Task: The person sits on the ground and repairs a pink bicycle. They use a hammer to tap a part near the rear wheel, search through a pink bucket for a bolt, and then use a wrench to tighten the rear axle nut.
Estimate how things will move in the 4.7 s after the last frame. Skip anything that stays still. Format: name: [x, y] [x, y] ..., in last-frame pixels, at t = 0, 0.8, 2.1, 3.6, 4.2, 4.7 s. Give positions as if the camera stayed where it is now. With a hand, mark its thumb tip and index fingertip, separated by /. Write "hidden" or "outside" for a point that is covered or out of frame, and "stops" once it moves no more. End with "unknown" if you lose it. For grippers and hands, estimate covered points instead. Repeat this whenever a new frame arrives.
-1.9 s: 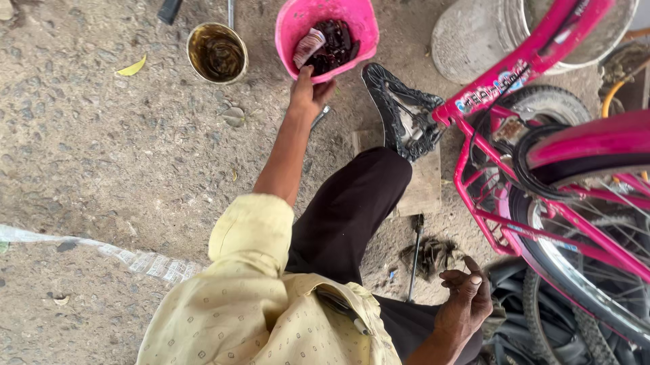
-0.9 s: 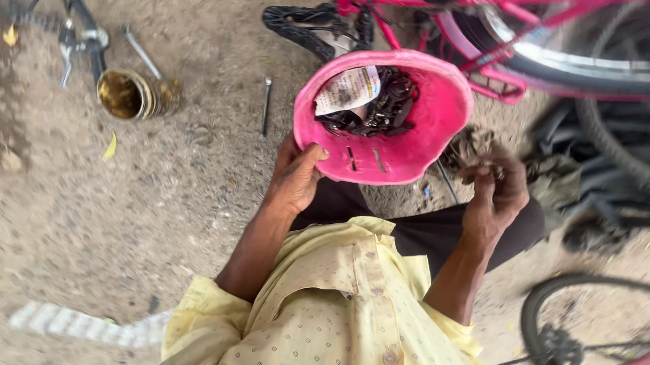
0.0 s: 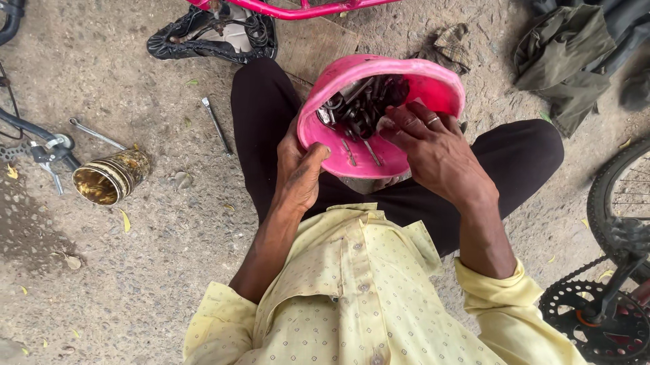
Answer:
printed paper slip: [361, 121] [440, 150] hidden hidden [427, 150] [423, 154]
left hand: [327, 151]/[320, 105] [334, 145]/[322, 96] [335, 145]/[320, 99] [335, 139]/[322, 99] [337, 143]/[322, 104] [337, 148]/[321, 111]
right hand: [417, 153]/[385, 129] [370, 134]/[355, 126] [389, 86]/[392, 99] [399, 96]/[398, 99] [359, 103]/[365, 100] [353, 101]/[357, 95]

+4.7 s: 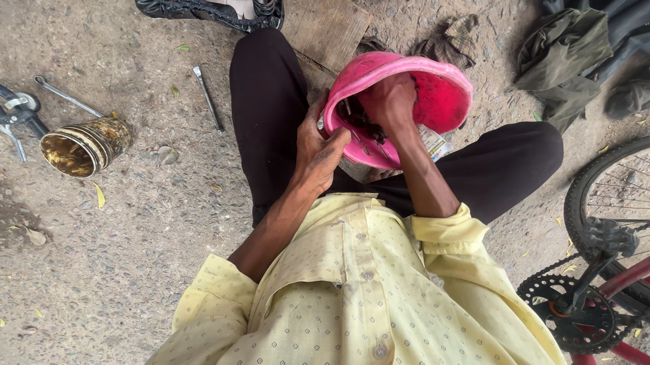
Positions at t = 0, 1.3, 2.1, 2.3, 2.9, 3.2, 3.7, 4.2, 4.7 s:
pink plastic bucket of nuts and bolts: [396, 106] [385, 106] [372, 83] [372, 84] [383, 90] [385, 92] [396, 98] [408, 105] [404, 97]
printed paper slip: [435, 145] [430, 139] [404, 110] [402, 110] [411, 114] [409, 117] [437, 134] [431, 137] [425, 140]
small metal washers and nut: hidden hidden [429, 94] [428, 97] [449, 122] hidden hidden hidden hidden
left hand: [346, 133]/[330, 92] [341, 132]/[332, 94] [330, 116]/[320, 86] [330, 118]/[318, 85] [338, 122]/[319, 77] [343, 125]/[323, 78] [352, 132]/[338, 86] [361, 135]/[345, 91] [358, 129]/[340, 84]
right hand: [363, 85]/[368, 78] [346, 96]/[352, 87] [488, 81]/[437, 77] [488, 83]/[437, 79] [459, 96]/[446, 107] [440, 96]/[425, 105] [368, 94]/[374, 87] [392, 134]/[374, 130] [410, 87]/[414, 89]

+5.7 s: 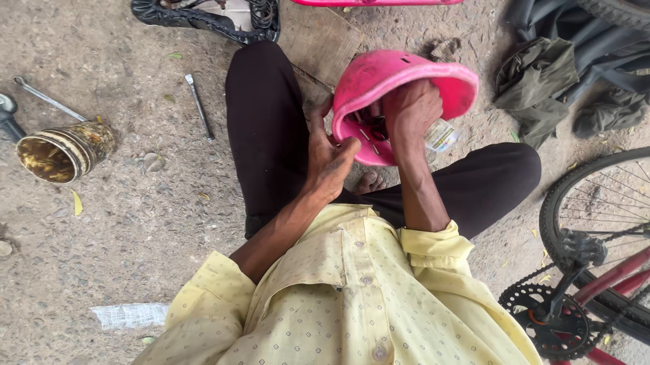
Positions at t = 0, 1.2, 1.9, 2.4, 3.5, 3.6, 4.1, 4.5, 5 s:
pink plastic bucket of nuts and bolts: [399, 101] [388, 72] [401, 96] [395, 95] [394, 101] stops
printed paper slip: [440, 136] [451, 94] [385, 121] [377, 123] [372, 141] [375, 137] [355, 145] [325, 173] [348, 166]
left hand: [355, 140]/[335, 97] [346, 124]/[344, 106] [347, 136]/[344, 116] [343, 145]/[335, 122] [342, 147]/[337, 133] [343, 151]/[328, 125] [347, 146]/[342, 123] [330, 142]/[346, 133] [349, 155]/[350, 132]
right hand: [401, 75]/[404, 86] [423, 120]/[437, 100] [448, 130]/[463, 88] [420, 101]/[417, 97] [436, 98]/[426, 88] [440, 92]/[439, 86] [393, 106]/[409, 92] [354, 143]/[367, 98] [377, 117]/[377, 96]

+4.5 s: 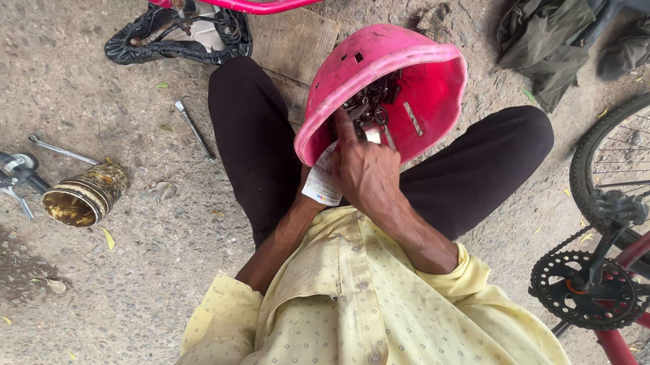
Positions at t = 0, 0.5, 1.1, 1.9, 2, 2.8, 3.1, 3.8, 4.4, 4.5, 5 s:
printed paper slip: [323, 178] [343, 170] [338, 174] [357, 150] [360, 151] hidden hidden hidden hidden hidden [354, 168]
left hand: [322, 147]/[338, 134] [343, 157]/[340, 134] [334, 156]/[337, 138] [335, 152]/[333, 139] [336, 151]/[337, 142] [340, 160]/[340, 144] [330, 149]/[332, 137] [342, 162]/[337, 138] [345, 169]/[338, 146] [343, 169]/[340, 148] [333, 149]/[334, 134]
right hand: [340, 150]/[345, 103] [356, 122]/[352, 101] [362, 138]/[350, 105] [416, 92]/[412, 78] [395, 93]/[394, 89] [337, 149]/[323, 116] [352, 135]/[339, 115] [337, 131]/[340, 90] [333, 146]/[332, 103] [333, 147]/[332, 103] [380, 84]/[390, 75]

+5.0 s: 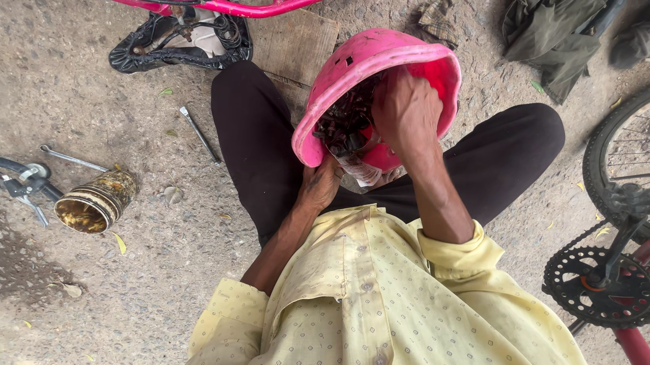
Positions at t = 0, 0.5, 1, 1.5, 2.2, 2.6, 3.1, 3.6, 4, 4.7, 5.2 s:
printed paper slip: [359, 168] [358, 170] [358, 172] [359, 162] [358, 163] [358, 160] [361, 159] [357, 169] [359, 166] [368, 144] [368, 144]
left hand: [336, 150]/[337, 135] [330, 162]/[327, 141] [335, 151]/[336, 140] [333, 151]/[338, 148] [335, 150]/[336, 141] [331, 153]/[336, 140] [337, 154]/[323, 134] [334, 154]/[326, 134] [335, 152]/[326, 136] [339, 151]/[338, 138] [339, 154]/[338, 142]
right hand: [382, 83]/[391, 73] [333, 152]/[319, 126] [360, 115]/[348, 97] [408, 95]/[395, 81] [370, 109]/[354, 107] [400, 84]/[403, 91] [395, 91]/[375, 88] [392, 129]/[377, 129] [391, 119]/[380, 120] [399, 95]/[392, 95] [402, 87]/[375, 71]

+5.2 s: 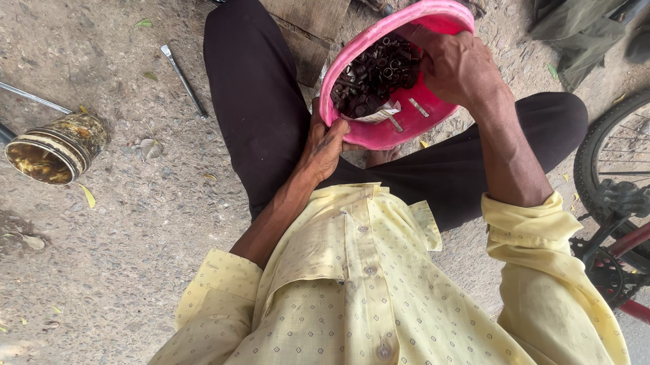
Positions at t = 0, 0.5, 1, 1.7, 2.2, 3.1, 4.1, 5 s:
pink plastic bucket of nuts and bolts: [394, 73] [392, 72] [391, 71] [388, 73] [388, 75] [404, 74] [378, 48] [62, 89]
printed paper slip: [380, 114] [377, 111] [419, 41] hidden hidden [450, 46] [437, 14] [72, 29]
small metal washers and nut: hidden hidden hidden hidden hidden hidden [473, 107] [528, 49]
left hand: [347, 122]/[347, 107] [346, 119]/[347, 108] [348, 121]/[344, 102] [348, 118]/[344, 106] [349, 119]/[353, 115] [352, 129]/[336, 100] [334, 117]/[331, 86] [129, 144]/[109, 120]
right hand: [432, 52]/[405, 29] [418, 81]/[417, 69] [440, 43]/[465, 35] [392, 81]/[409, 48] [405, 53]/[421, 28] [375, 120]/[358, 90] [557, 83]/[483, 58] [547, 29]/[537, 30]

